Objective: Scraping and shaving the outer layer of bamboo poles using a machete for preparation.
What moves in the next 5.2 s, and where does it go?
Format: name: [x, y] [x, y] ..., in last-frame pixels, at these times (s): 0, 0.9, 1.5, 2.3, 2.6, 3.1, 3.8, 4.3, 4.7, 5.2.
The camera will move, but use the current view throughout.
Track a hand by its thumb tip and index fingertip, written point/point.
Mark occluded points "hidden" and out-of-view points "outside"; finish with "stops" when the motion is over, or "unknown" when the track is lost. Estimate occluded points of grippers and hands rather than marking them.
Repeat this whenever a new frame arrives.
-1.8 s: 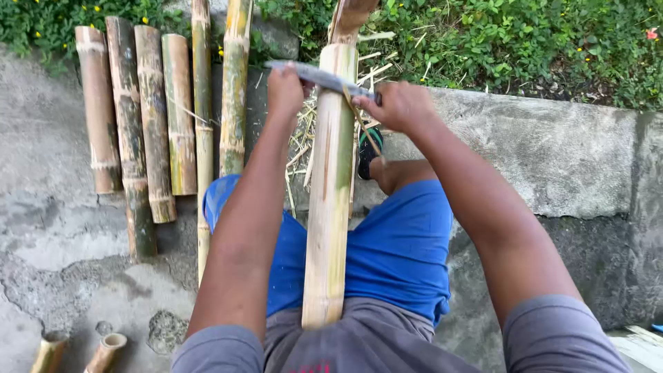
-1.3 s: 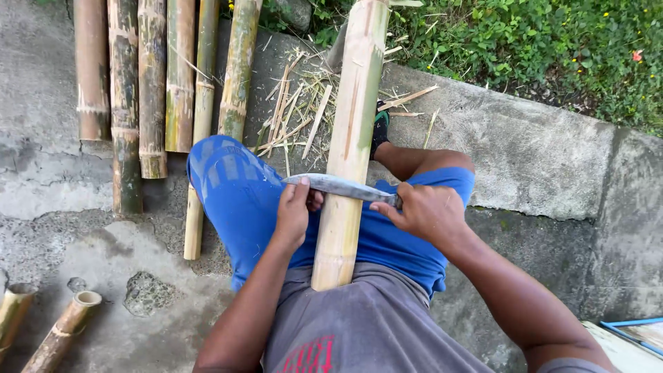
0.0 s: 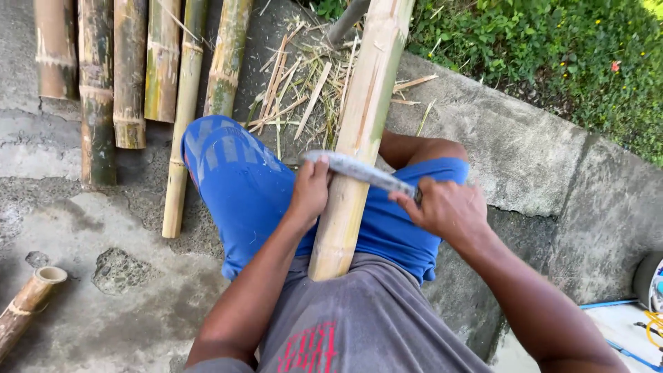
machete: [366, 173] [368, 156] [374, 143] [362, 163] [367, 151] [376, 126] [378, 86] [381, 78] [383, 26] [393, 54]
pale shaved bamboo pole: [360, 128] [360, 128] [360, 128] [360, 128] [360, 128] [360, 128] [360, 128] [360, 128] [360, 128] [358, 168]
left hand: [325, 158]/[332, 173] [326, 141]/[337, 150] [331, 129]/[340, 136] [320, 153]/[333, 160] [323, 144]/[334, 155] [339, 104]/[348, 112] [338, 63]/[346, 77] [342, 59]/[351, 70] [344, 0]/[349, 20] [364, 40]/[357, 37]
right hand: [392, 196]/[431, 202] [394, 178]/[431, 186] [399, 156]/[432, 160] [392, 181]/[429, 185] [394, 167]/[432, 176] [402, 144]/[436, 147] [403, 105]/[439, 121] [404, 97]/[440, 117] [406, 50]/[437, 75] [408, 90]/[413, 119]

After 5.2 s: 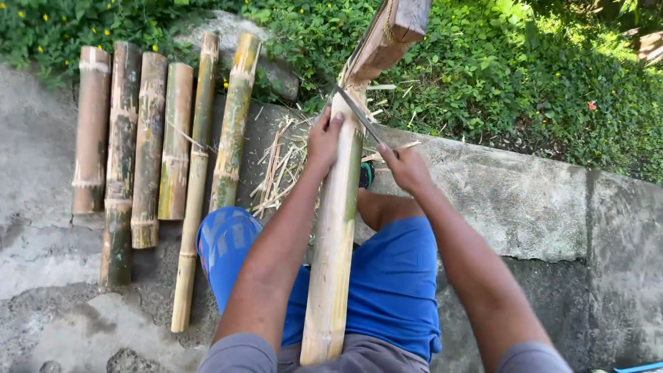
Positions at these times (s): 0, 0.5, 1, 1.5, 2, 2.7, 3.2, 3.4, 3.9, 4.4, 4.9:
machete: [363, 119] [389, 167] [371, 153] [366, 142] [383, 118] [358, 155] [363, 182] [347, 230] [343, 266] [344, 246] [345, 237]
pale shaved bamboo pole: [335, 223] [343, 233] [345, 238] [346, 233] [346, 233] [342, 227] [332, 216] [335, 222] stops
left hand: [337, 112]/[332, 110] [356, 207]/[349, 185] [376, 214]/[350, 200] [376, 215]/[345, 203] [372, 217]/[344, 203] [356, 213]/[353, 205] [306, 190]/[313, 196] [294, 239]/[296, 238] [312, 253]/[317, 221] [307, 223]/[306, 193] [306, 210]/[308, 180]
right hand: [381, 146]/[393, 169] [413, 195]/[429, 195] [393, 153]/[427, 158] [390, 151]/[424, 153] [404, 132]/[433, 143] [380, 179]/[404, 180] [381, 232]/[391, 223] [372, 263]/[389, 261] [368, 290]/[396, 288] [366, 268]/[398, 267] [367, 262]/[398, 263]

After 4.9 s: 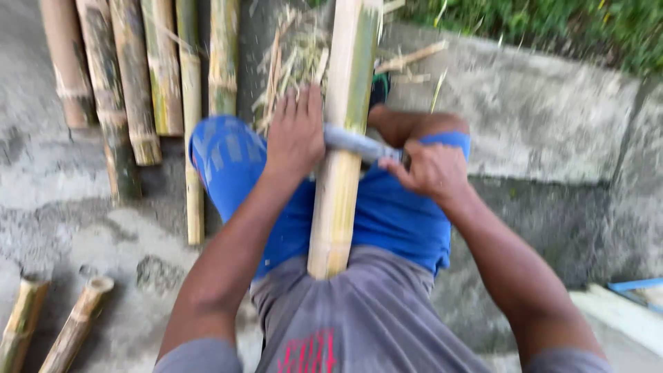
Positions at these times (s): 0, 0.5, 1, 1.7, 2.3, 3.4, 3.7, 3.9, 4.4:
machete: [356, 144] [352, 150] [349, 101] [343, 129] [350, 44] [338, 61] [339, 140] [344, 98] [338, 119]
left hand: [313, 114]/[314, 77] [314, 137]/[310, 102] [303, 76]/[300, 41] [299, 108]/[293, 74] [303, 28]/outside [292, 36]/outside [307, 105]/[301, 71] [314, 65]/[310, 29] [311, 69]/[307, 29]
right hand: [381, 171]/[414, 173] [377, 169]/[412, 166] [371, 120]/[404, 119] [367, 142]/[398, 135] [371, 82]/[407, 91] [363, 79]/[389, 83] [357, 154]/[374, 157] [360, 124]/[378, 132] [353, 131]/[368, 141]

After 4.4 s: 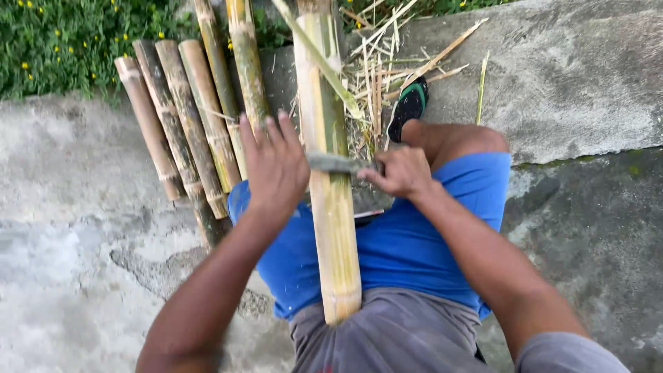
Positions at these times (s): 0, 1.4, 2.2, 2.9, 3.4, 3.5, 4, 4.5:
machete: [336, 165] [323, 92] [337, 154] [343, 160] [348, 164] [342, 142] [328, 58] [347, 185]
left hand: [287, 137]/[275, 103] [275, 81]/[267, 45] [287, 132]/[282, 100] [302, 142]/[290, 116] [312, 146]/[295, 117] [305, 126]/[288, 98] [276, 37]/[274, 27] [303, 178]/[294, 151]
right hand: [359, 168]/[387, 166] [348, 103]/[377, 101] [362, 163]/[395, 154] [366, 175]/[399, 172] [371, 175]/[407, 166] [363, 158]/[400, 152] [349, 75]/[381, 72] [370, 195]/[408, 182]

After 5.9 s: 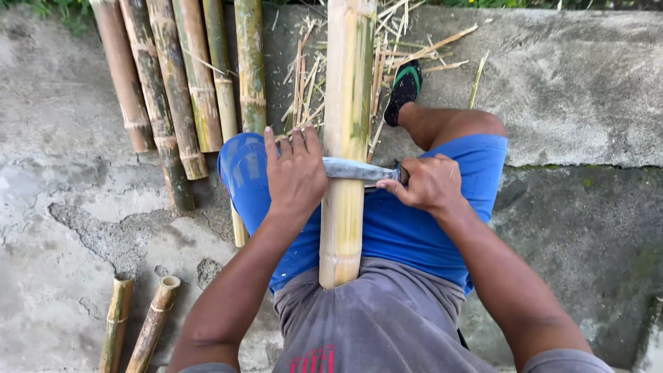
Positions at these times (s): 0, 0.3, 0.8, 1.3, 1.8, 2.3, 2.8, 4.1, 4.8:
machete: [355, 171] [352, 124] [355, 166] [351, 156] [353, 157] [350, 83] [354, 54] [360, 7] [349, 141]
left hand: [310, 155]/[304, 126] [303, 113]/[300, 85] [307, 140]/[298, 109] [307, 144]/[301, 115] [307, 147]/[298, 115] [301, 64]/[297, 35] [300, 25]/outside outside/[300, 8] [301, 135]/[300, 129]
right hand: [376, 187]/[412, 181] [373, 144]/[409, 141] [377, 176]/[408, 170] [373, 176]/[405, 171] [373, 170]/[408, 160] [371, 108]/[407, 107] [378, 77]/[415, 80] [378, 33]/[422, 42] [373, 164]/[412, 158]

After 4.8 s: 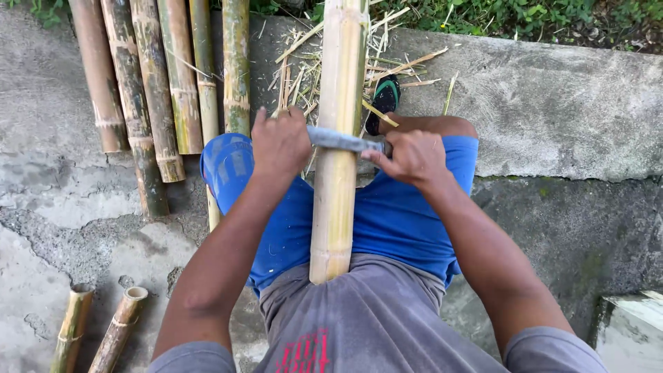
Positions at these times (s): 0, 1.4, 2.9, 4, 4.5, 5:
machete: [342, 142] [348, 15] [341, 22] [387, 49] [368, 148] [354, 161]
pale shaved bamboo pole: [338, 135] [338, 135] [338, 135] [342, 142] [350, 140] [350, 140]
left hand: [297, 135]/[295, 129] outside [300, 14]/[296, 20] [357, 164]/[339, 123] [345, 171]/[301, 138] [326, 163]/[313, 122]
right hand: [365, 163]/[398, 161] [369, 36]/[405, 47] [364, 39]/[409, 46] [413, 102]/[411, 129] [393, 174]/[417, 180] [371, 182]/[403, 181]

